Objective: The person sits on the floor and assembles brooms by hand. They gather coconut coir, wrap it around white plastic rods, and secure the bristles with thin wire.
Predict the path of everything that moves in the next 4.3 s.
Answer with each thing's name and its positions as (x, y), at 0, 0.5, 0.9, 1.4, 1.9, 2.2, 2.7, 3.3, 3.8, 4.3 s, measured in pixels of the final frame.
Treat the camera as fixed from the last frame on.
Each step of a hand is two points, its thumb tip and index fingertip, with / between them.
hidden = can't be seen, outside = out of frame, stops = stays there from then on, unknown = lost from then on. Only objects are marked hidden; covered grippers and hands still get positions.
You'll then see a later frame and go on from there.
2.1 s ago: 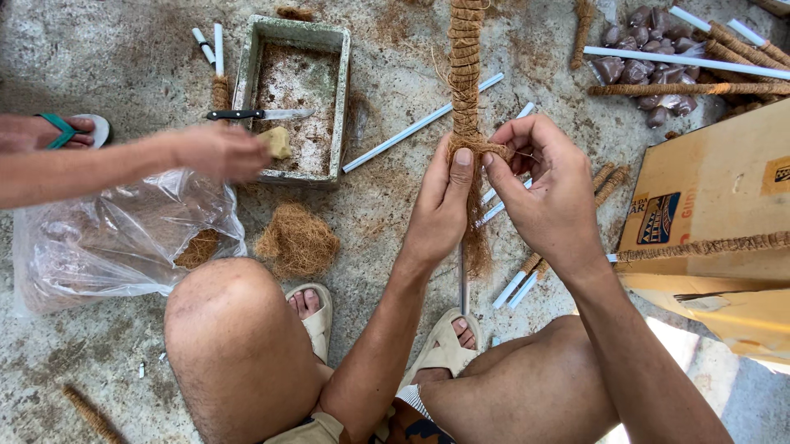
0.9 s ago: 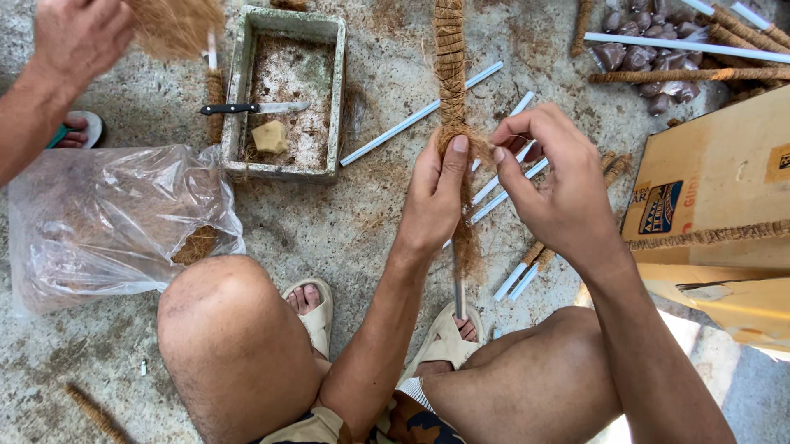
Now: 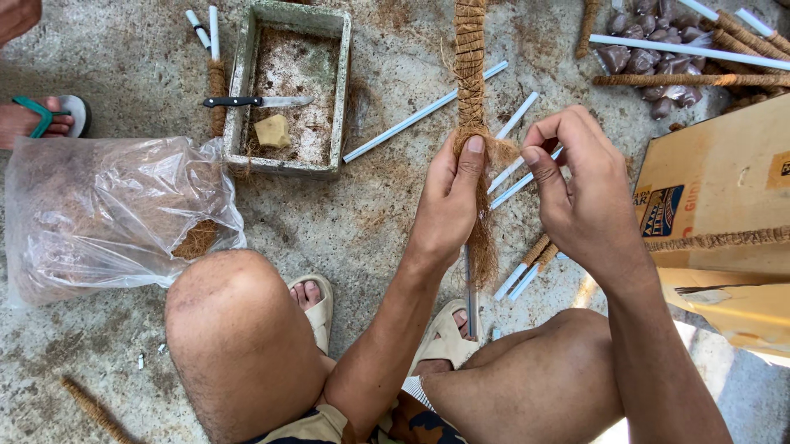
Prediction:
white plastic rod wrapped in coconut coir: (472, 126) (474, 126) (426, 101) (474, 125) (475, 133) (490, 146) (672, 213) (607, 196) (604, 195) (598, 159)
left hand: (477, 142)/(496, 146) (473, 139)/(491, 146) (427, 112)/(453, 115) (476, 142)/(493, 129) (484, 152)/(501, 146) (502, 165)/(511, 166) (661, 237)/(667, 241) (609, 217)/(607, 219) (589, 227)/(566, 187) (593, 183)/(600, 168)
right hand: (525, 147)/(538, 146) (531, 169)/(535, 174) (554, 159)/(557, 149) (507, 150)/(511, 145) (500, 166)/(501, 165) (534, 170)/(545, 167) (691, 271)/(701, 270) (612, 244)/(619, 244) (624, 251)/(647, 242) (635, 201)/(651, 187)

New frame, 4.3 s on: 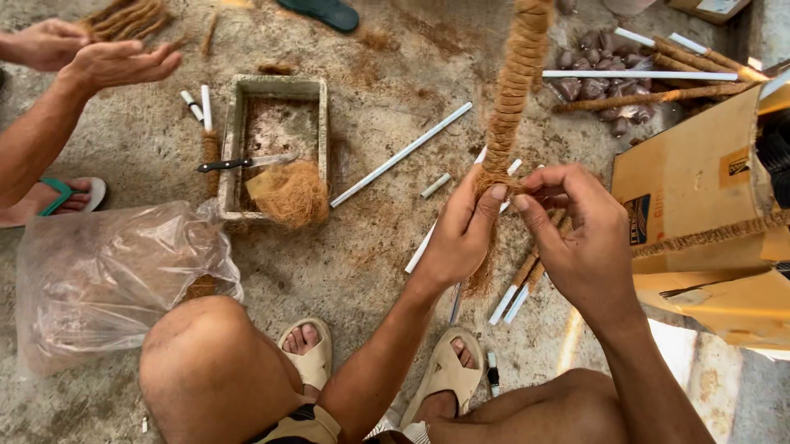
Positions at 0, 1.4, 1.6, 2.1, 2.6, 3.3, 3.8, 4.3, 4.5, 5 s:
white plastic rod wrapped in coconut coir: (496, 168) (408, 159) (397, 151) (391, 154) (394, 157) (381, 228) (355, 156) (380, 142) (383, 150) (401, 184)
left hand: (499, 188)/(510, 176) (405, 158)/(430, 166) (389, 152)/(416, 161) (378, 148)/(408, 150) (377, 155)/(404, 152) (407, 182)/(417, 194) (361, 166)/(374, 149) (381, 151)/(403, 141) (386, 166)/(413, 176) (377, 203)/(414, 230)
right hand: (522, 196)/(532, 183) (439, 240)/(454, 244) (439, 237)/(455, 216) (452, 237)/(455, 222) (455, 273)/(433, 252) (445, 219)/(404, 241) (480, 247)/(481, 274) (440, 325)/(442, 340) (487, 226)/(486, 231) (453, 259)/(432, 278)

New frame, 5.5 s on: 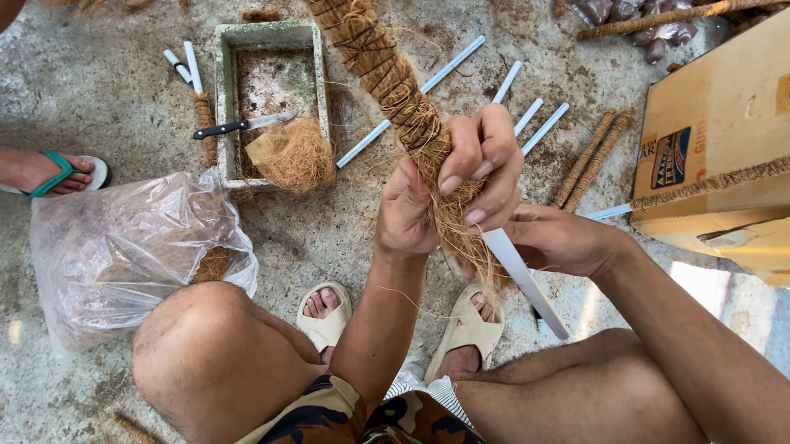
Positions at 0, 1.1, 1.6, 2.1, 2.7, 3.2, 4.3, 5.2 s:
white plastic rod wrapped in coconut coir: (423, 138) (433, 96) (433, 96) (436, 89) (412, 88) (404, 86) (462, 103) (449, 103)
left hand: (404, 156)/(447, 189) (412, 102)/(456, 131) (421, 117)/(467, 108) (436, 93)/(468, 84) (412, 103)/(441, 103) (402, 91)/(431, 78) (448, 108)/(501, 106) (429, 104)/(476, 113)
right hand: (496, 225)/(468, 233) (560, 203)/(510, 143) (510, 182)/(515, 185) (504, 153)/(491, 170) (453, 239)/(460, 230) (471, 178)/(486, 169) (493, 147)/(495, 122) (485, 161)/(490, 129)

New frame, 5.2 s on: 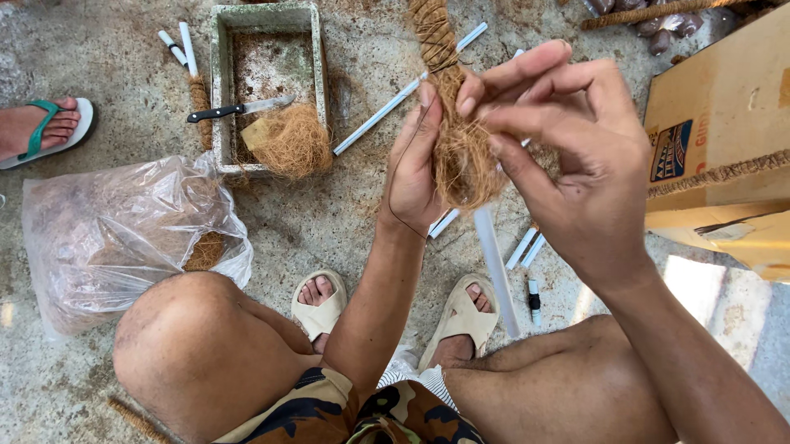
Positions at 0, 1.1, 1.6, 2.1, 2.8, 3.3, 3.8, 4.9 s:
white plastic rod wrapped in coconut coir: (449, 84) (430, 80) (428, 76) (431, 78) (517, 123) (489, 115) (437, 90) (448, 81)
left hand: (428, 86)/(476, 96) (410, 81)/(457, 112) (406, 87)/(454, 116) (418, 88)/(459, 113) (495, 131)/(523, 172) (479, 119)/(535, 97) (412, 99)/(456, 78) (424, 86)/(471, 84)
right hand: (485, 144)/(490, 111) (498, 130)/(505, 91) (498, 166)/(480, 91) (526, 102)/(533, 85) (563, 94)/(560, 73) (543, 91)/(562, 48) (472, 206)/(516, 129) (485, 122)/(499, 127)

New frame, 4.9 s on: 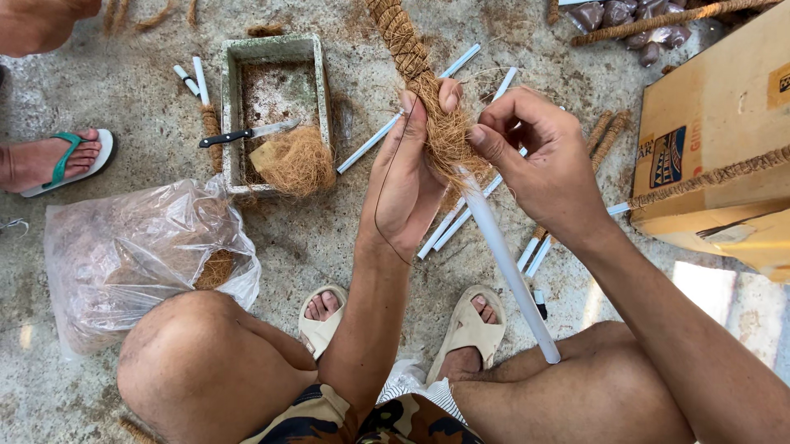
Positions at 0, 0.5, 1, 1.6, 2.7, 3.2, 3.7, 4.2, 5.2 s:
white plastic rod wrapped in coconut coir: (431, 96) (433, 93) (373, 95) (321, 108) (435, 100) (421, 95) (446, 102) (419, 108) (389, 117)
left hand: (408, 101)/(452, 97) (416, 107)/(453, 110) (369, 114)/(392, 86) (303, 115)/(340, 102) (417, 110)/(464, 116) (402, 100)/(452, 109) (427, 118)/(471, 114) (396, 116)/(451, 120) (369, 125)/(417, 124)
right hand: (468, 133)/(483, 137) (466, 195)/(480, 118) (441, 208)/(446, 186) (469, 214)/(439, 187) (470, 160)/(465, 137) (478, 144)/(473, 122) (469, 144)/(480, 141) (456, 163)/(460, 149) (432, 198)/(449, 178)

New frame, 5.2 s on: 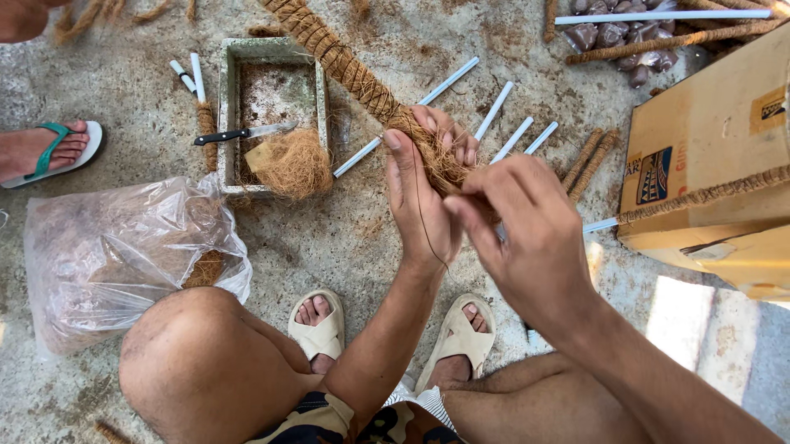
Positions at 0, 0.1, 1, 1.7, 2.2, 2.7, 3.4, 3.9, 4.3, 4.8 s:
white plastic rod wrapped in coconut coir: (404, 126) (401, 125) (381, 118) (378, 110) (380, 111) (395, 105) (355, 98) (372, 102) (354, 100) (358, 108)
left hand: (383, 133)/(429, 134) (383, 136)/(428, 136) (358, 125)/(402, 127) (352, 117)/(402, 123) (350, 121)/(405, 129) (378, 125)/(400, 80) (343, 101)/(381, 103) (370, 112)/(400, 110) (346, 119)/(391, 122) (347, 129)/(387, 127)
right hand: (443, 207)/(461, 189) (451, 190)/(468, 182) (441, 177)/(444, 168) (440, 176)/(444, 166) (441, 178)/(425, 148) (453, 173)/(438, 142) (427, 203)/(436, 185) (436, 207)/(443, 204) (410, 226)/(443, 186) (428, 214)/(443, 159)

